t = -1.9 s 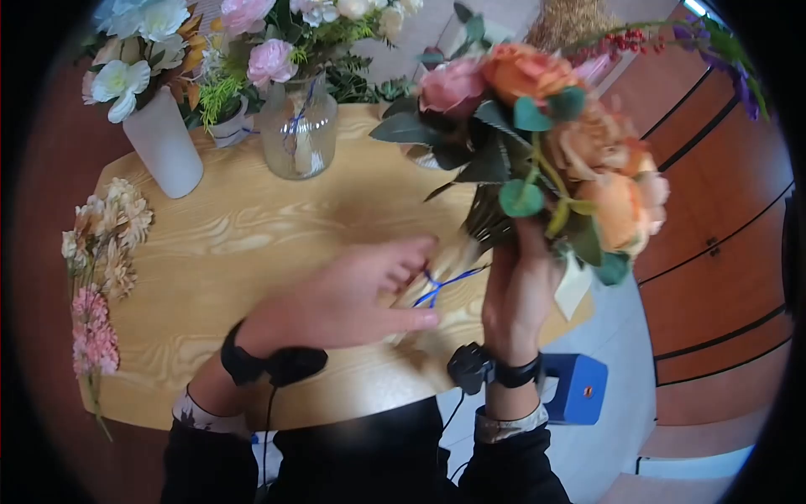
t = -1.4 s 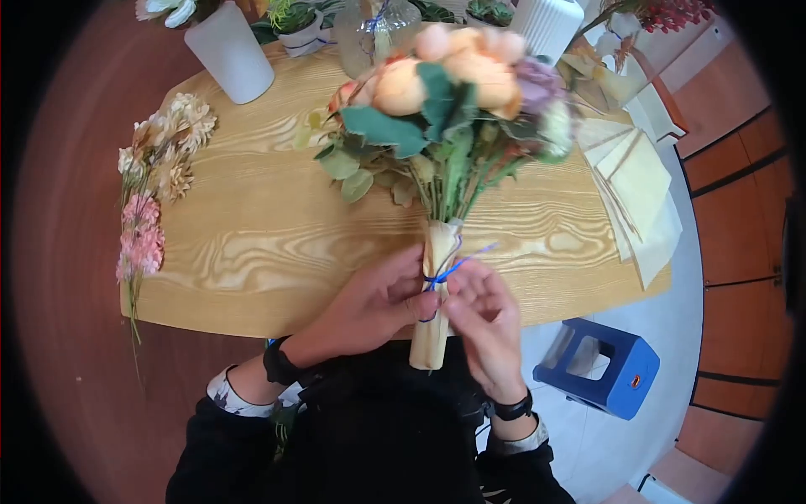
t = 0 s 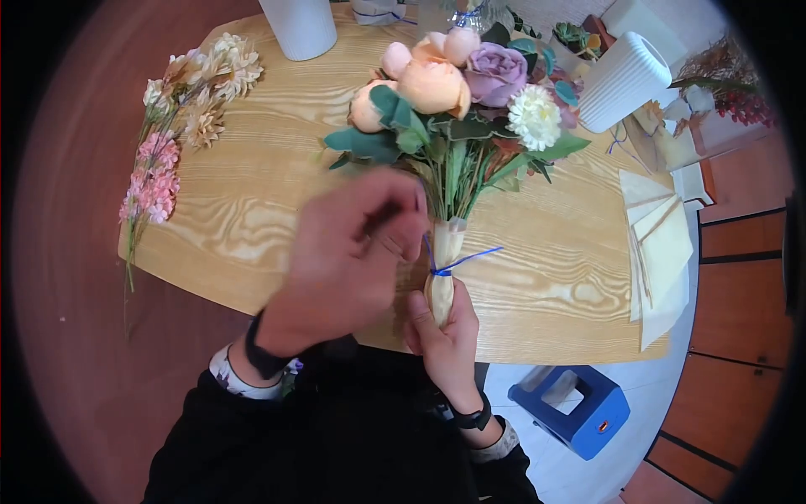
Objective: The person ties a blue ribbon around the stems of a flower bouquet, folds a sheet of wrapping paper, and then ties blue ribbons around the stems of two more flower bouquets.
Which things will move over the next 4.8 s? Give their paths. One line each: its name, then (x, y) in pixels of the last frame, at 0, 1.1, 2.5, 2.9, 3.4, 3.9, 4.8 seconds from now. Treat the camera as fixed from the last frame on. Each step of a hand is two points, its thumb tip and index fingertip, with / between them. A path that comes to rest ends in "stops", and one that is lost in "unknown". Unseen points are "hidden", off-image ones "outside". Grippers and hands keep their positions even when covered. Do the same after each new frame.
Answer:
thin blue ribbon: (441, 270) (430, 262) (438, 263) (440, 271) (108, 211) (267, 250) (688, 175)
left hand: (421, 223)/(416, 218) (410, 274)/(423, 248) (422, 283)/(439, 246) (408, 299)/(415, 295) (66, 278)/(47, 225) (262, 274)/(262, 260) (329, 306)/(328, 299)
right hand: (413, 296)/(421, 286) (406, 290)/(413, 263) (442, 280)/(432, 253) (448, 284)/(435, 254) (447, 281)/(442, 251) (418, 297)/(495, 247) (720, 175)/(708, 172)

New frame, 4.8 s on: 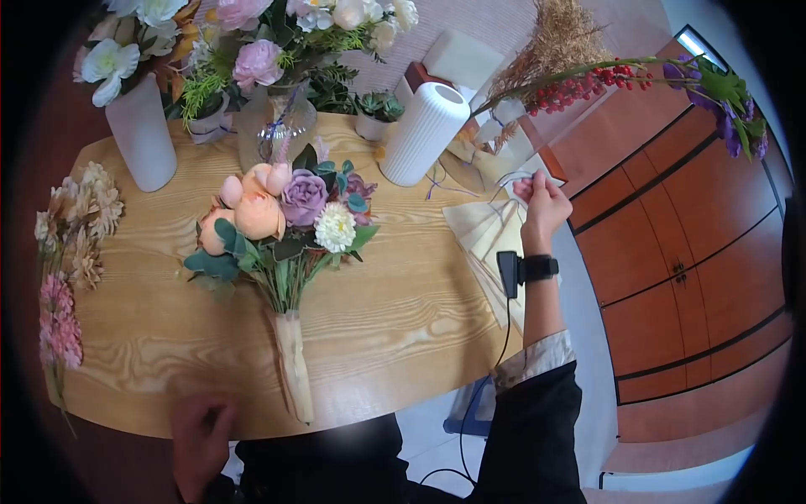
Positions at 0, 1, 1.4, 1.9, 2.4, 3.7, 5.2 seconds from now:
bouquet of peach and purple flowers: (283, 239) (280, 239) (279, 242) (261, 259) (263, 272) (115, 270) (197, 274)
thin blue ribbon: (504, 186) (444, 184) stops
cream wrapping paper sheet: (293, 365) (313, 368) (297, 385) (312, 383) (286, 415) (428, 444) (385, 393)
left hand: (230, 413)/(228, 407) (317, 393)/(291, 342) (288, 381)/(274, 350) (315, 392)/(303, 356) (295, 404)/(294, 365) (164, 333)/(163, 314) (339, 429)/(330, 418)
right hand: (539, 170)/(527, 173) (295, 334)/(275, 329) (306, 349)/(278, 338) (291, 345)/(276, 325) (294, 373)/(298, 375) (534, 410)/(535, 407) (448, 331)/(441, 337)

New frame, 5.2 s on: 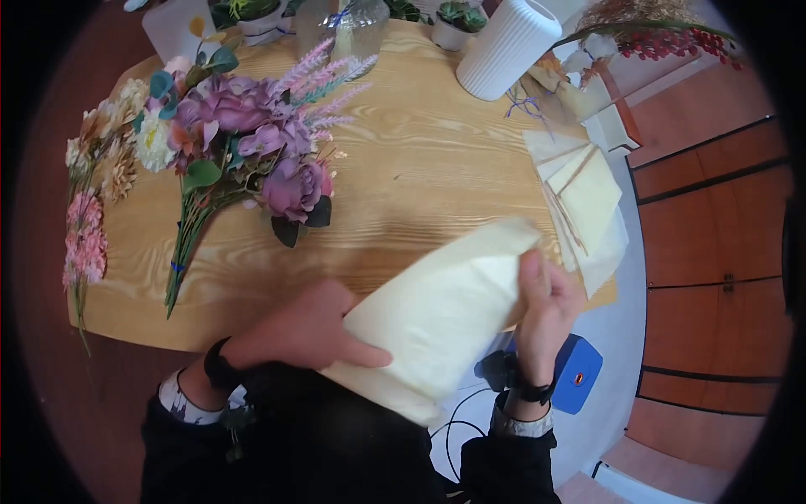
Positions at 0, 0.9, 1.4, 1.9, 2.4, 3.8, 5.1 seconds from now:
cream wrapping paper sheet: (435, 321) (383, 319) (413, 290) (430, 305) (405, 296) (394, 310) (385, 302)
left hand: (372, 357)/(364, 343) (238, 306)/(262, 295) (295, 297)/(324, 269) (322, 331)/(357, 318) (280, 318)/(314, 291) (285, 288)/(310, 274) (300, 314)/(284, 322)
right hand: (521, 259)/(511, 265) (523, 283)/(524, 255) (518, 321)/(504, 290) (517, 342)/(495, 303) (509, 338)/(477, 300) (507, 329)/(480, 311) (500, 299)/(506, 315)

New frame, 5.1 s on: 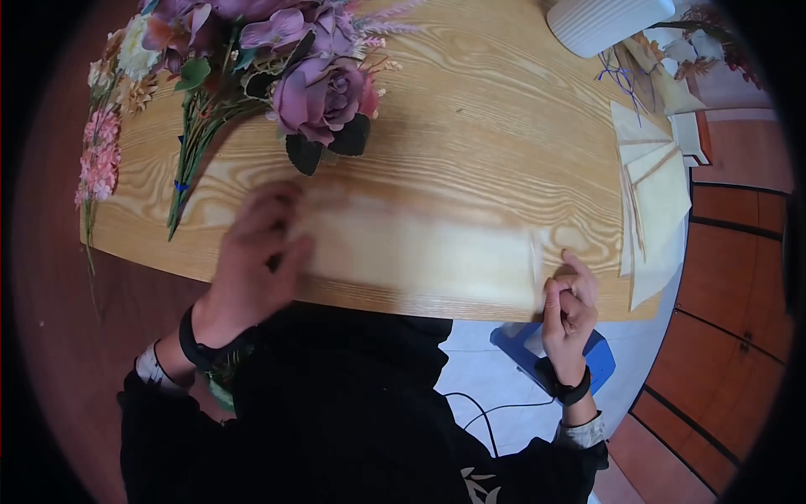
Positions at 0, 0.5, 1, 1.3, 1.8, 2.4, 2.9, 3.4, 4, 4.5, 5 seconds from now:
cream wrapping paper sheet: (418, 258) (433, 272) (429, 269) (435, 246) (432, 243) (427, 245) (430, 240) (436, 247) (442, 249) (465, 220) (525, 259)
left hand: (312, 254)/(291, 261) (306, 269)/(319, 262) (288, 280)/(331, 269) (312, 257)/(309, 248) (316, 230)/(292, 239) (370, 250)/(384, 205) (359, 296)/(350, 209) (323, 295)/(339, 262) (322, 265)/(344, 224) (357, 300)/(374, 262) (440, 309)/(459, 283)
right hand: (548, 285)/(550, 304) (480, 374)/(554, 345) (514, 342)/(502, 297) (525, 303)/(524, 304) (531, 266)/(547, 268) (528, 257)/(533, 286) (533, 266)/(548, 277) (512, 357)/(562, 341) (425, 356)/(433, 347) (459, 329)/(438, 331) (491, 357)/(509, 340)

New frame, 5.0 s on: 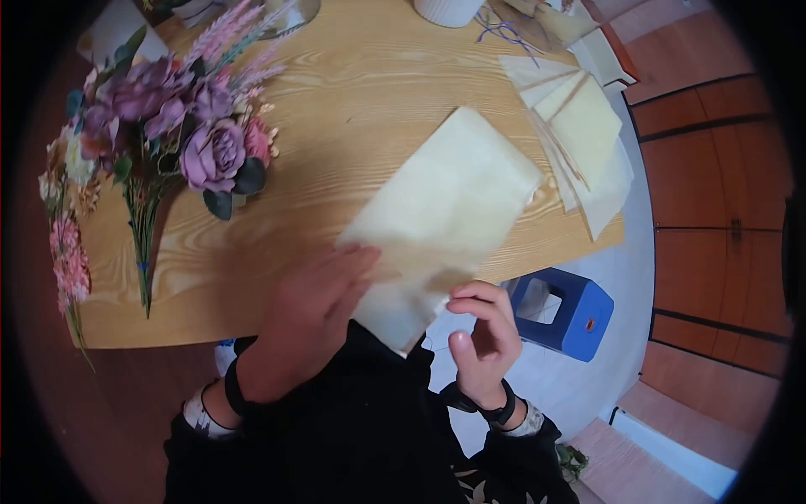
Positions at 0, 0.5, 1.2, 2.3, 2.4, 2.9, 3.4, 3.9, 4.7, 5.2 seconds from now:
cream wrapping paper sheet: (438, 227) (425, 215) (427, 222) (427, 212) (427, 214) (401, 201) (376, 216) (389, 226) (381, 233) (386, 288)
left hand: (376, 299)/(381, 269) (374, 292)/(363, 272) (304, 211)/(339, 209) (380, 286)/(403, 227) (384, 291)/(407, 229) (387, 302)/(393, 228) (308, 296)/(265, 217) (308, 271)/(288, 234) (302, 267)/(287, 243) (323, 214)/(318, 174)
right hand: (444, 328)/(454, 307) (481, 290)/(481, 272) (499, 276)/(484, 267) (522, 256)/(536, 249) (555, 232)/(595, 197) (466, 255)/(458, 162) (469, 238)/(467, 162) (488, 249)/(469, 181) (382, 355)/(389, 277) (370, 192)/(368, 171)

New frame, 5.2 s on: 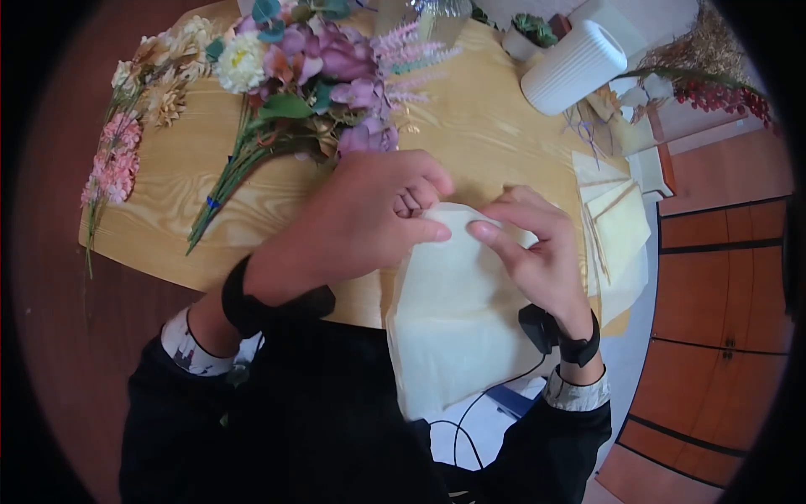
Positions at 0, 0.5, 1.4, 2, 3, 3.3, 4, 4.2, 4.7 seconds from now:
cream wrapping paper sheet: (463, 309) (451, 301) (432, 314) (435, 312) (467, 296) (466, 296) (481, 260) (483, 268) (490, 258)
left hand: (441, 235)/(445, 203) (465, 200)/(468, 184) (469, 201)/(470, 191) (476, 190)/(474, 172) (424, 188)/(415, 201) (420, 187)/(414, 199) (435, 170)/(434, 167) (428, 196)/(430, 161) (422, 298)/(461, 260)
right hand: (473, 232)/(477, 216) (521, 219)/(516, 215) (502, 202)/(492, 198) (495, 205)/(488, 205) (426, 251)/(454, 193) (480, 258)/(503, 210) (533, 243)/(555, 208) (534, 242)/(558, 206) unknown

